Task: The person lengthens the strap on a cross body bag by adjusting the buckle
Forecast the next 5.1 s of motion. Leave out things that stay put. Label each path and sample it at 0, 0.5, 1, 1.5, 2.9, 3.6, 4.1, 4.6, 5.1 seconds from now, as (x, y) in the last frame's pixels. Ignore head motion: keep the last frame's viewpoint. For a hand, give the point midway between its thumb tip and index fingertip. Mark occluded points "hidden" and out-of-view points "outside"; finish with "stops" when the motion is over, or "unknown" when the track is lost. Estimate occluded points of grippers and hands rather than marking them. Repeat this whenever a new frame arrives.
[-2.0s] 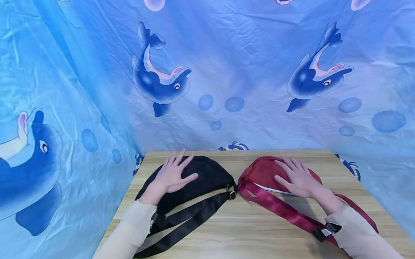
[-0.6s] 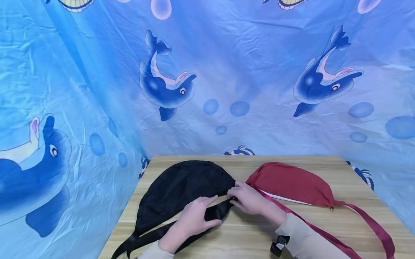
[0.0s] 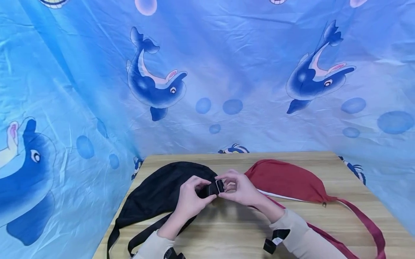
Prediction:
black crossbody bag: (169, 186) (170, 187) (165, 191) (162, 185) (153, 190) (152, 189) (152, 187) (145, 192) (149, 189)
left hand: (210, 192) (215, 188) (212, 185) (210, 183) (198, 174) (199, 173) (199, 174) (196, 174) (202, 181)
right hand: (212, 189) (214, 188) (212, 182) (214, 177) (202, 184) (202, 186) (198, 185) (202, 183) (201, 181)

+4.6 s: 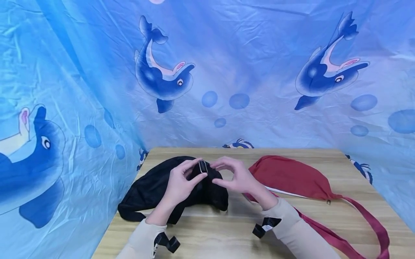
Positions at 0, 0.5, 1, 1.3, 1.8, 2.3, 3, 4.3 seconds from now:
left hand: (202, 167) (208, 174) (205, 170) (203, 170) (199, 167) (199, 167) (200, 167) (202, 170)
right hand: (208, 177) (207, 175) (204, 166) (204, 163) (203, 172) (201, 179) (201, 177) (202, 171)

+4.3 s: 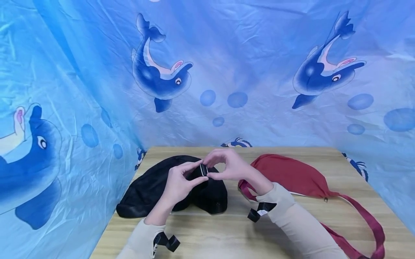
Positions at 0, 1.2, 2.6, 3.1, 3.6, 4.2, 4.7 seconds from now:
left hand: (201, 170) (199, 168) (195, 164) stops
right hand: (201, 171) (200, 158) (196, 182) (197, 181) (196, 183) (198, 177) (201, 184)

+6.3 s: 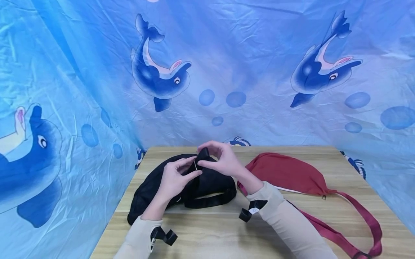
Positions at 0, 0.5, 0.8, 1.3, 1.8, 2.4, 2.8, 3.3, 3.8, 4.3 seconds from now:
left hand: (195, 165) (195, 163) (194, 163) (188, 159) stops
right hand: (196, 155) (196, 148) (197, 148) (189, 176) (193, 177) (194, 176) (193, 176) (193, 176) (195, 175) (197, 175)

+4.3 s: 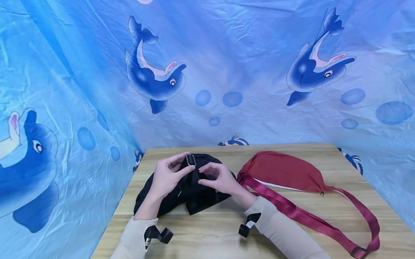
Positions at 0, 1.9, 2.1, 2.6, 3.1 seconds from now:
black crossbody bag: (150, 181) (177, 180) stops
left hand: (188, 161) (144, 237) (146, 230) (156, 219) (230, 213)
right hand: (195, 177) (235, 143) (224, 128) (267, 178) (313, 231)

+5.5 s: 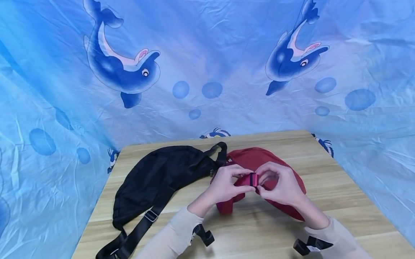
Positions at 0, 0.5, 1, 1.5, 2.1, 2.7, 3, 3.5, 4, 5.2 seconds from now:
red crossbody bag: (262, 160) (261, 161) (257, 161) (256, 160) (257, 161) (262, 163) (264, 162) (263, 166) (260, 163) (264, 174)
left hand: (251, 182) (252, 181) (256, 179) (258, 176) (260, 174) (255, 169) (256, 169) (252, 171) (245, 167) (255, 174)
right hand: (253, 183) (255, 177) (257, 172) (258, 167) (260, 160) (259, 178) (258, 179) (253, 184) (249, 177) (255, 166)

